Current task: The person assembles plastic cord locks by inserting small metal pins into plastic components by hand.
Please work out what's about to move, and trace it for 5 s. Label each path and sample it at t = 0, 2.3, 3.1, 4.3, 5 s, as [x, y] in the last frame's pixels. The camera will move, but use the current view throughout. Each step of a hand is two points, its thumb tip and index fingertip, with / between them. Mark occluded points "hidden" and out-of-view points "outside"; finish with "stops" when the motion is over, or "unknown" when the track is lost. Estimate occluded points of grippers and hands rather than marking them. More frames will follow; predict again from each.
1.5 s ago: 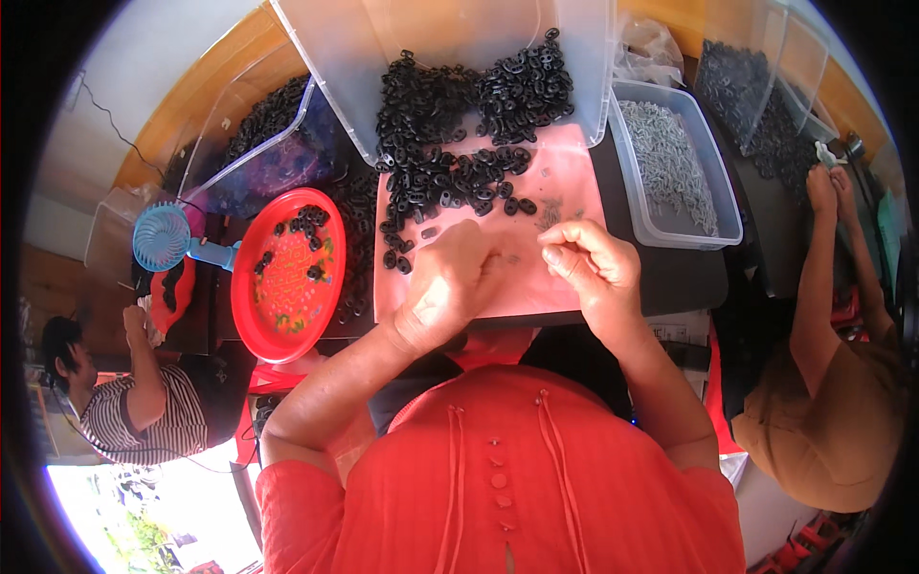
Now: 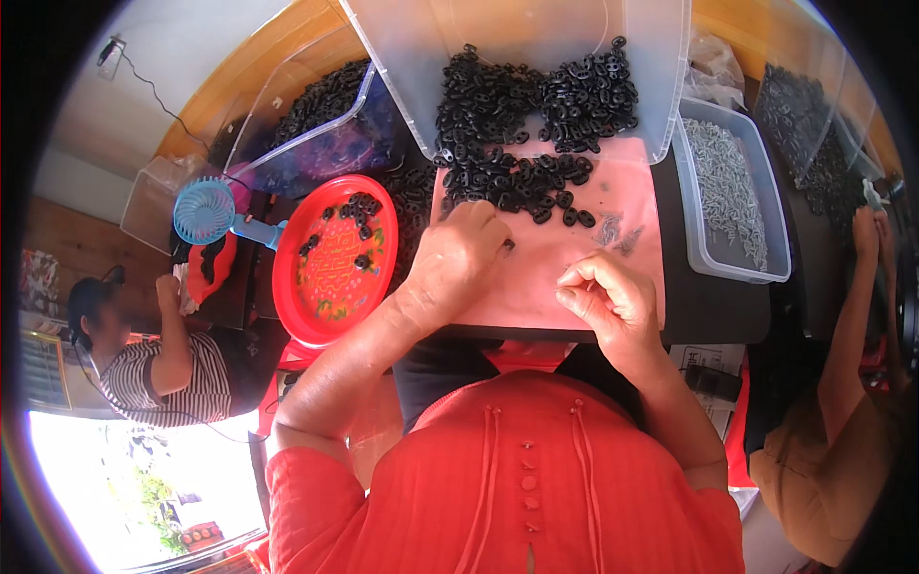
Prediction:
black plastic cord lock piece: [507, 245] [502, 289] stops
left hand: [496, 243]/[498, 230] [499, 292]/[498, 294] [502, 298]/[499, 301] [502, 296]/[501, 297] [487, 285]/[493, 286]
right hand: [565, 292]/[570, 287] [521, 284]/[523, 282] [510, 290]/[522, 290] [514, 295]/[522, 295] [524, 294]/[528, 292]

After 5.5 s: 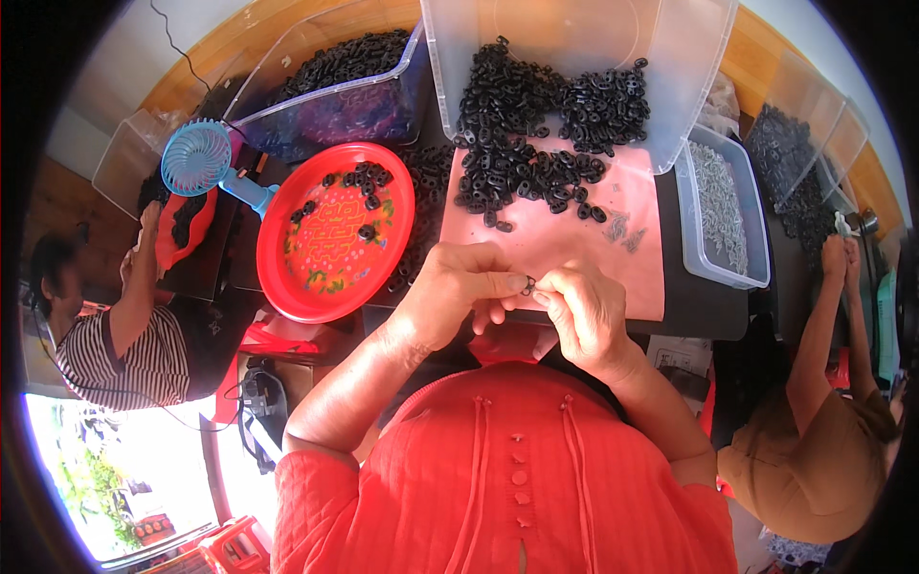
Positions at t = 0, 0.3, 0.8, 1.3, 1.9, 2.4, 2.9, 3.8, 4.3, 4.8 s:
black plastic cord lock piece: [528, 286] [530, 292] [523, 288] [522, 287] [514, 278] [518, 280] [517, 280] [461, 290] [447, 274] [449, 261]
left hand: [520, 276]/[520, 284] [523, 286]/[521, 292] [522, 289]/[521, 288] [520, 286]/[516, 289] [510, 280]/[508, 281] [514, 280]/[510, 285] [515, 285]/[513, 288] [455, 290]/[455, 291] [438, 272]/[442, 274] [443, 261]/[444, 264]
right hand: [544, 288]/[549, 284] [546, 290]/[551, 285] [540, 289]/[549, 283] [537, 287]/[546, 281] [526, 281]/[533, 279] [535, 280]/[541, 278] [530, 281]/[536, 286] [503, 248]/[501, 238] stops

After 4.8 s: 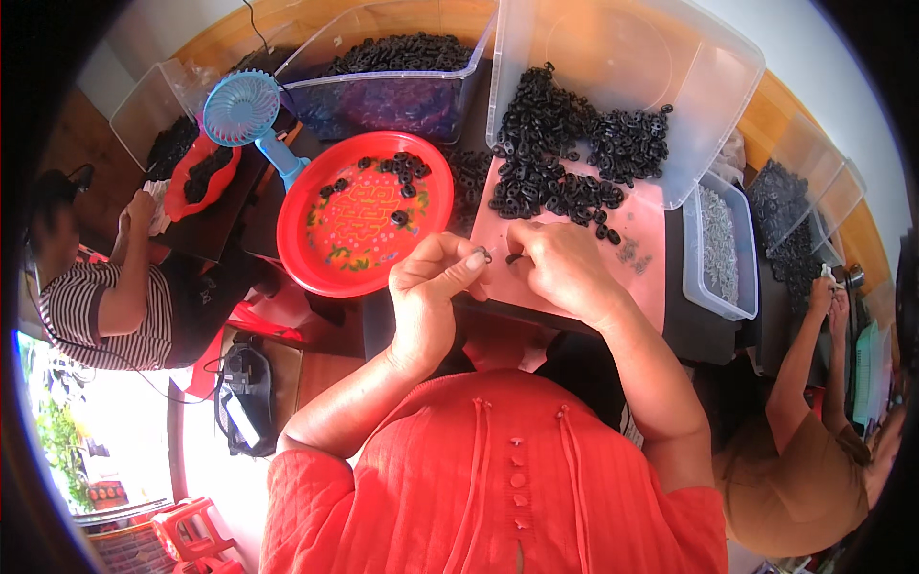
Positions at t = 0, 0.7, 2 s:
black plastic cord lock piece: [484, 255] [519, 267] [523, 272]
black plastic cord lock piece: [513, 258] [551, 261] [535, 270]
left hand: [478, 255]/[478, 258] [515, 268]/[512, 270] [519, 276]/[517, 275]
right hand: [526, 259]/[523, 252] [552, 265]/[555, 265] [539, 273]/[542, 274]

